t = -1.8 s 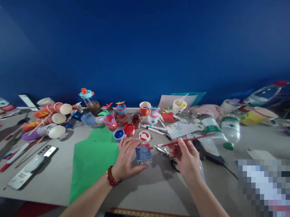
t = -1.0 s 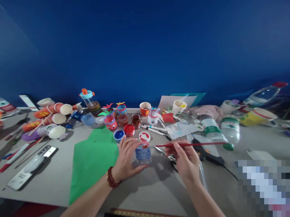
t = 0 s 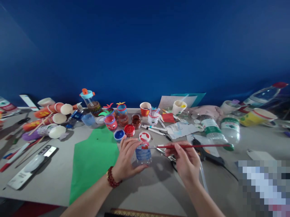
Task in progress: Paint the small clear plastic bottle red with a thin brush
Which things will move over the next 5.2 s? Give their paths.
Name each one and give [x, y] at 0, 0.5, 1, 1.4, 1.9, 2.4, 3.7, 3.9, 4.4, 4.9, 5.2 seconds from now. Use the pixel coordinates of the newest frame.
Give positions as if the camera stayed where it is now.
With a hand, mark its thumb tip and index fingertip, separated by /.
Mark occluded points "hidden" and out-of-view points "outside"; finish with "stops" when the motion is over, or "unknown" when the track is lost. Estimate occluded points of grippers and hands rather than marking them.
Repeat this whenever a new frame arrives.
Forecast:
thin red paintbrush: [187, 146] [187, 147] [185, 146] [186, 146] [184, 145] [187, 144] [160, 167] [163, 168] [184, 170] [189, 148] [187, 149]
left hand: [146, 164]/[142, 143] [147, 164]/[142, 143] [147, 165]/[142, 143] [147, 165]/[141, 143] [147, 165]/[141, 143] [146, 165]/[141, 143] [148, 180]/[141, 142] [149, 183]/[142, 143] [146, 168]/[140, 144] stops
right hand: [176, 144]/[175, 146] [176, 144]/[174, 146] [176, 143]/[174, 145] [177, 143]/[176, 145] [177, 142]/[175, 144] [180, 141]/[179, 143] [150, 171]/[148, 145] [151, 171]/[149, 146] [169, 160]/[163, 143] [179, 144]/[175, 148] [176, 145]/[172, 149]

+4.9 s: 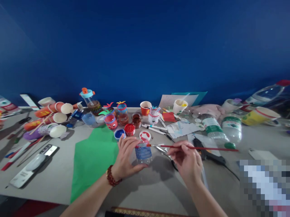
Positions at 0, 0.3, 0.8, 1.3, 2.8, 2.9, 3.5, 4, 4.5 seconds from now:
thin red paintbrush: [190, 148] [188, 148] [191, 148] [191, 148] [190, 149] [188, 148] [192, 151] [190, 155] [190, 155]
right hand: [180, 143]/[176, 147] [177, 144]/[173, 148] [179, 145]/[176, 147] [180, 145]/[176, 148] [180, 146]/[176, 148] [179, 146]/[175, 148] [181, 147]/[178, 150] [174, 150]/[169, 154] [176, 151]/[171, 154]

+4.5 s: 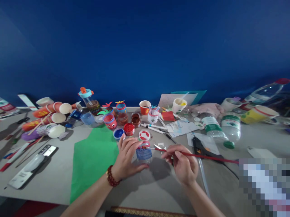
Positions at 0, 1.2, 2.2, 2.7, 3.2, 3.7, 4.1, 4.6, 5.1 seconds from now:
thin red paintbrush: [188, 154] [190, 151] [163, 162] [167, 161] [196, 155] [190, 153] [189, 153] [191, 152] [193, 151]
left hand: [147, 163]/[142, 143] [148, 164]/[142, 143] [150, 176]/[141, 140] [148, 175]/[142, 143] [146, 163]/[140, 142] stops
right hand: [175, 150]/[170, 153] [177, 148]/[173, 150] [152, 167]/[149, 144] [153, 170]/[151, 144] [179, 147]/[172, 145] [178, 149]/[173, 152] [175, 149]/[171, 152] [177, 148]/[174, 151] [180, 149]/[176, 151]

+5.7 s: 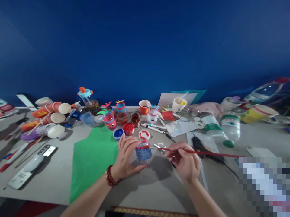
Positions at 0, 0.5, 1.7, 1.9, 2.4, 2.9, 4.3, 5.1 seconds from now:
thin red paintbrush: [191, 152] [192, 152] [192, 151] [196, 151] [191, 154] hidden [196, 155] [161, 164]
left hand: [148, 164]/[141, 143] [148, 164]/[141, 143] [148, 164]/[142, 143] [147, 164]/[141, 142] [149, 167]/[142, 142] [148, 163]/[144, 143] [149, 164]/[142, 142] [150, 176]/[141, 142]
right hand: [178, 149]/[174, 151] [178, 148]/[175, 150] [178, 148]/[174, 150] [186, 148]/[181, 149] [181, 150]/[176, 153] unknown

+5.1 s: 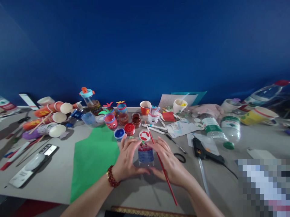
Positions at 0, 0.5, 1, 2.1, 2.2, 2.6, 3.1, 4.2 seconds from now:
thin red paintbrush: [161, 164] [168, 165] [178, 158] [192, 152] [192, 152] [191, 153] [187, 151] [187, 150]
left hand: [151, 176]/[142, 142] [149, 181]/[141, 143] [148, 168]/[141, 142] [148, 165]/[143, 143] [148, 165]/[143, 143] [148, 166]/[142, 143] [148, 168]/[142, 143] [148, 170]/[142, 143]
right hand: [152, 166]/[147, 145] [152, 169]/[150, 145] [167, 153]/[162, 138] [181, 144]/[170, 151] [182, 144]/[171, 151] [177, 148]/[173, 151] [174, 146]/[170, 150] [178, 145]/[174, 149]

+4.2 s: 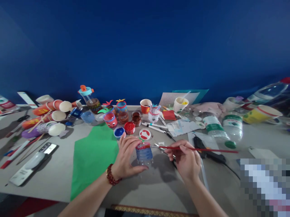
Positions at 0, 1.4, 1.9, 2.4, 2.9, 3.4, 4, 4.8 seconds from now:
thin red paintbrush: [188, 149] [190, 164] [192, 161] [191, 158] [198, 152] [200, 166] [215, 177] [182, 155]
left hand: [148, 169]/[142, 142] [147, 160]/[143, 140] [148, 160]/[143, 140] [148, 161]/[142, 140] [147, 160]/[141, 140] [146, 158]/[142, 140] stops
right hand: [179, 145]/[175, 148] [173, 155]/[165, 155] [176, 154]/[169, 155] [178, 150]/[171, 152] [193, 145]/[184, 147] [184, 148]/[176, 147] [189, 162]/[188, 139] [179, 139]/[172, 127]

